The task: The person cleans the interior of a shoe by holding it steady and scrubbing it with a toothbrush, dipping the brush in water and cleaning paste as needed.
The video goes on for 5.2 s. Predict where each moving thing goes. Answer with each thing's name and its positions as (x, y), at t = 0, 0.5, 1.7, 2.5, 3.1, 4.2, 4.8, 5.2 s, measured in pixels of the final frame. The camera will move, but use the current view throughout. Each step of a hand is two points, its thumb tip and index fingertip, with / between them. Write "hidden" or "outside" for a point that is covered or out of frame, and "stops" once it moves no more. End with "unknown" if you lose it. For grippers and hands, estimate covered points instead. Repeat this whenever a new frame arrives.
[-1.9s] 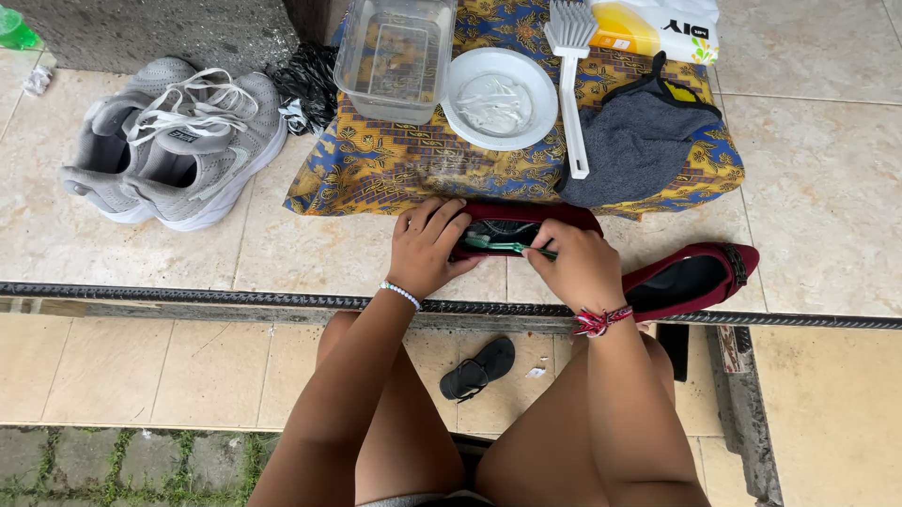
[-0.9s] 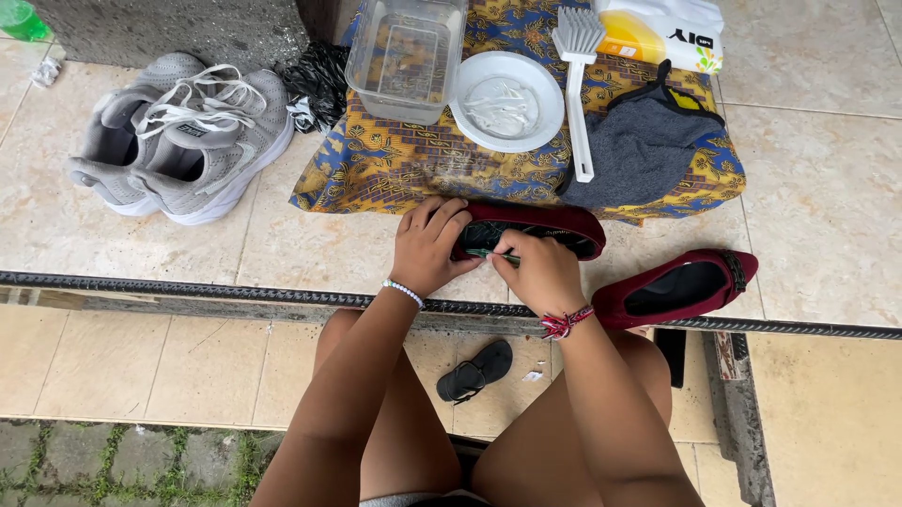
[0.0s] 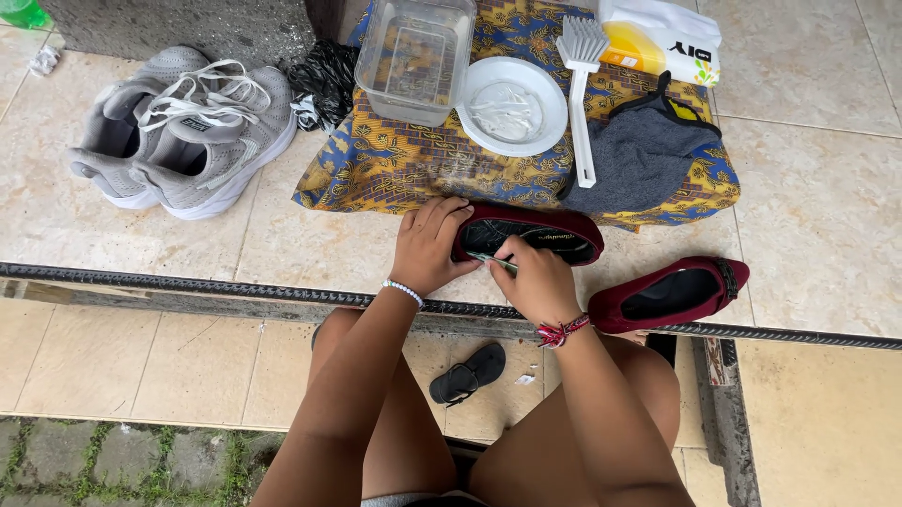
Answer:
green toothbrush: (499, 262) (502, 254) (543, 235) (573, 238) (544, 261) (504, 255) (498, 253) (486, 259)
left hand: (478, 261)/(470, 210) (479, 257)/(472, 208) (487, 253)/(466, 209) (486, 254)/(468, 209) (490, 254)/(475, 212) (475, 237)/(471, 207) stops
right hand: (494, 268)/(502, 261) (498, 258)/(500, 251) (551, 246)/(551, 242) (584, 250)/(582, 243) (557, 271)/(552, 267) (515, 271)/(513, 261) (507, 262)/(504, 257) (488, 267)/(483, 262)

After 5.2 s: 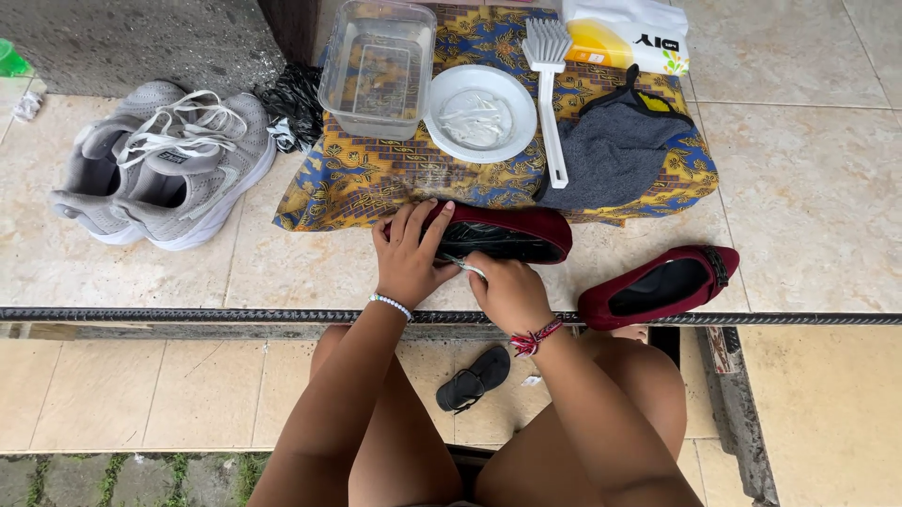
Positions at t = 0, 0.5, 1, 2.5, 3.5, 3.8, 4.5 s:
green toothbrush: (469, 268) (482, 265) (476, 263) (485, 261) (487, 258) (472, 260) (523, 241)
right hand: (472, 276)/(467, 271) (489, 279)/(486, 271) (486, 272)/(476, 267) (497, 271)/(489, 263) (502, 267)/(497, 268) (481, 267)/(472, 268) (541, 255)/(531, 239)

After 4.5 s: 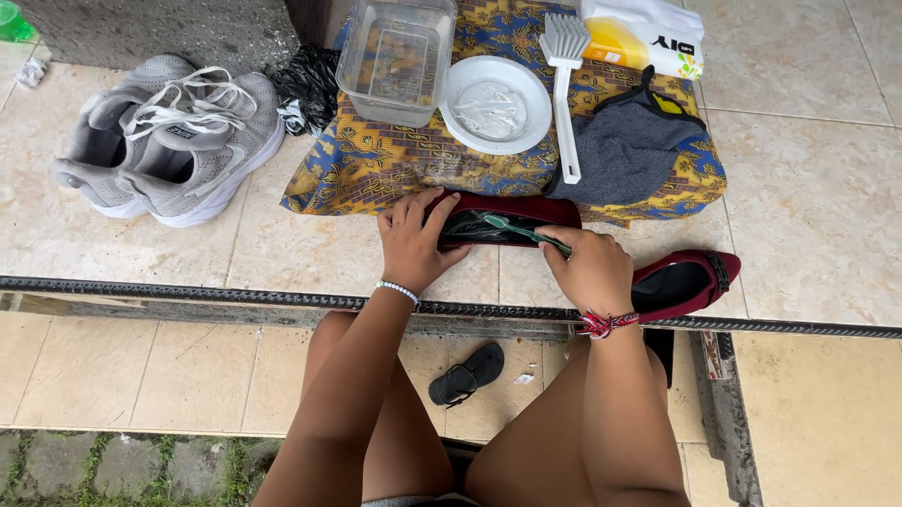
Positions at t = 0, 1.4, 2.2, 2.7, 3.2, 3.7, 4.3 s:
maroon flat shoe: (486, 220) (484, 225) (487, 235) stops
green toothbrush: (530, 234) (501, 228) (508, 227) (502, 243) (525, 232) (508, 239) (523, 232)
left hand: (463, 240)/(457, 194) (444, 216)/(453, 199) (457, 210)/(453, 209) (472, 207)/(466, 210) (474, 210)/(468, 207) (474, 208)/(467, 209) (470, 232)/(458, 215)
right hand: (548, 248)/(539, 232) (509, 233)/(517, 228) (506, 230)/(512, 227) (494, 246)/(498, 243) (528, 239)/(538, 235) (510, 253)/(506, 232) (540, 242)/(544, 239)

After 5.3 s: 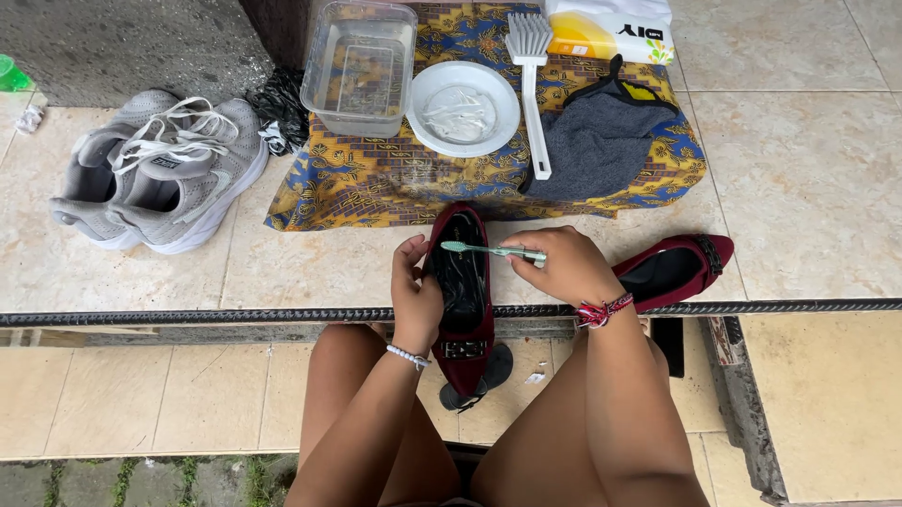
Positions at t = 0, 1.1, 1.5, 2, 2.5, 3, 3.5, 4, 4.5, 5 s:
maroon flat shoe: (461, 296) (480, 267) (490, 247) (492, 246) (489, 247) (489, 246) (494, 246) stops
green toothbrush: (493, 251) (483, 238) (495, 230) (476, 236) (460, 243) (455, 241) (459, 248) (468, 241) (478, 239) (498, 231)
left hand: (424, 277)/(422, 237) (406, 216)/(418, 223) (418, 219)/(421, 228) (420, 233)/(434, 219) (412, 236)/(430, 225) (410, 235)/(428, 225) (426, 233)/(436, 227) (420, 228)/(431, 229) stops
right hand: (516, 257)/(505, 248) (496, 248)/(497, 242) (507, 240)/(507, 235) (484, 242)/(483, 234) (466, 243)/(467, 247) (461, 242)/(463, 245) (464, 253)/(470, 256) (477, 243)/(475, 247) (483, 244)/(486, 241) (511, 237)/(516, 236)

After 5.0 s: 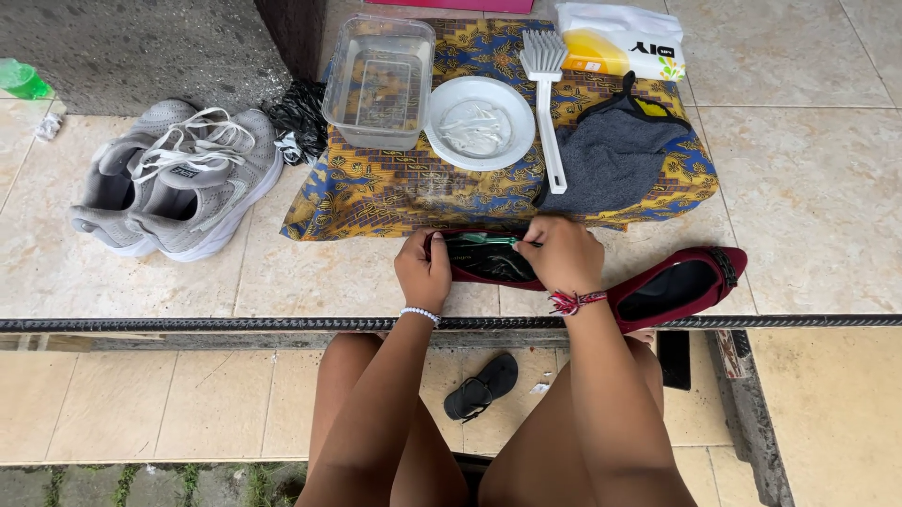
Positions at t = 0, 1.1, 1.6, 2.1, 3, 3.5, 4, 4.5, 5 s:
green toothbrush: (510, 241) (525, 233) (496, 259) (500, 253) (488, 260) (501, 252) (509, 277) (522, 264) (486, 275)
left hand: (434, 236)/(443, 238) (425, 235)/(440, 246) (431, 234)/(447, 224) (436, 231)/(446, 220) (445, 239)/(456, 224) (474, 281)/(451, 225) stops
right hand: (523, 247)/(528, 246) (539, 242)/(545, 242) (502, 264)/(506, 259) (508, 260)/(501, 254) (489, 262)/(482, 251) (510, 262)/(516, 260) (526, 268)/(546, 281) (534, 270)/(544, 268) (502, 277)/(496, 271)

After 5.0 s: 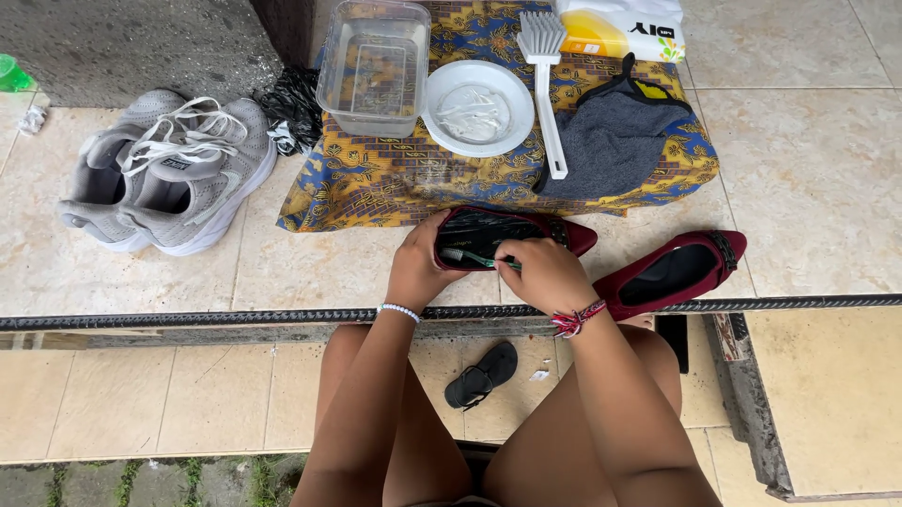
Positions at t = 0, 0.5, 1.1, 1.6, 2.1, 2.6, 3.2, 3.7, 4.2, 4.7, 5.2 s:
green toothbrush: (488, 262) (479, 261) (476, 263) (503, 263) (528, 255) (528, 255) (489, 261) (496, 252) (485, 250) (487, 236) (500, 252)
right hand: (504, 263)/(498, 258) (492, 271)/(476, 260) (488, 271)/(472, 265) (511, 262)/(496, 259) (551, 258)/(536, 250) (549, 256)/(535, 252) (508, 271)/(496, 262) (524, 257)/(496, 250) (509, 251)/(483, 249) (505, 250)/(490, 243) (525, 257)/(508, 248)

